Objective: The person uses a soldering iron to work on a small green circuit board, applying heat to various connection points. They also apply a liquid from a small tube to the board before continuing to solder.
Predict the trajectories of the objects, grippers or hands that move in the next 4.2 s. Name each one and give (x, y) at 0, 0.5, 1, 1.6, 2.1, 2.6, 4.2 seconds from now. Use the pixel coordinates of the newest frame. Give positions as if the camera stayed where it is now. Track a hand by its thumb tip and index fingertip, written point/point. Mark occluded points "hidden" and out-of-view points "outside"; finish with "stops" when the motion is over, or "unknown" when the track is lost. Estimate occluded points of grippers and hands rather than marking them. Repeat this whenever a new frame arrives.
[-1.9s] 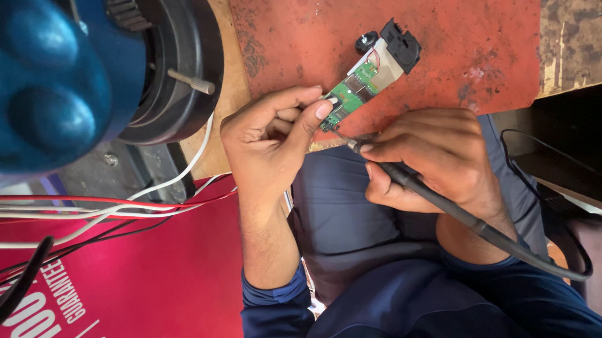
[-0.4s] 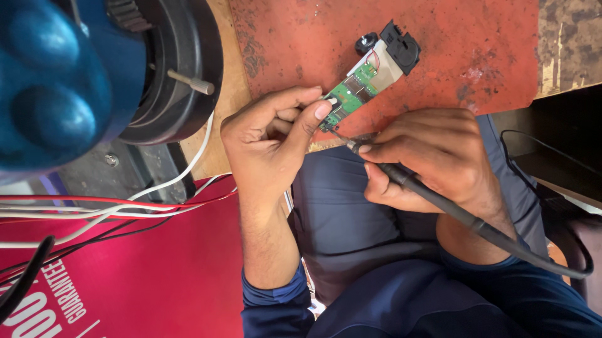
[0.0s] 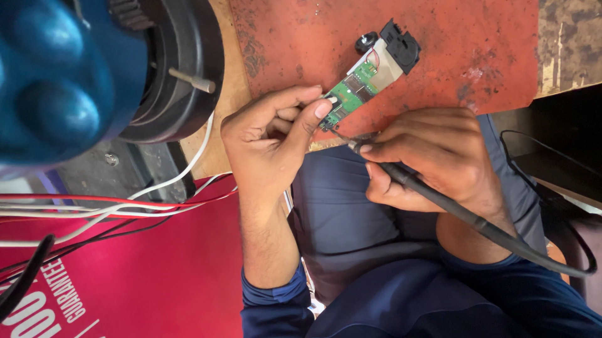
green circuit board with black plastic end: (368, 77) (364, 71) (364, 72) (364, 66) (361, 61) (362, 65) (417, 37)
black soldering iron: (426, 191) (488, 159) (547, 168) outside outside outside outside
left hand: (322, 104)/(312, 88) (319, 101)/(309, 86) (319, 102)/(309, 88) (320, 96)/(309, 81) (322, 84)/(312, 70) (321, 88)/(311, 73) (381, 57)/(372, 41)
right hand: (363, 162)/(377, 152) (450, 111)/(468, 99) (495, 137)/(511, 122) outside outside outside (549, 103)/(556, 94)

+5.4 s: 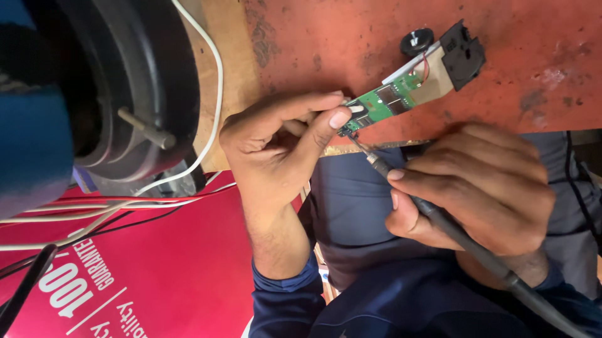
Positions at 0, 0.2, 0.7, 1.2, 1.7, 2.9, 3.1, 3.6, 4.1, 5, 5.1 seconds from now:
green circuit board with black plastic end: (412, 86) (399, 97) (393, 98) (389, 98) (387, 100) stops
black soldering iron: (442, 220) (434, 221) (430, 216) (430, 220) (427, 220) (424, 218) stops
left hand: (341, 112)/(330, 103) (332, 123)/(320, 112) (330, 122)/(319, 113) (327, 122)/(317, 116) stops
right hand: (386, 184)/(400, 169) (378, 189)/(392, 175) (375, 186)/(385, 171) (376, 188)/(387, 177) (374, 192)/(386, 179) (374, 188)/(382, 176) stops

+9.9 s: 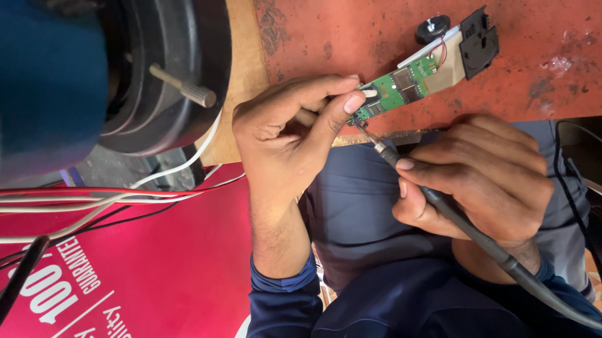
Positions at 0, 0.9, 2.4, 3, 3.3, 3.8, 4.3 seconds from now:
black soldering iron: (444, 207) (447, 209) (444, 209) (450, 211) (444, 208) (444, 207) (468, 222)
right hand: (392, 173)/(408, 164) (393, 168)/(412, 164) (392, 170)/(410, 163) (399, 173)/(415, 166) (394, 170)/(410, 164) (395, 168)/(410, 163) (424, 178)/(436, 175)

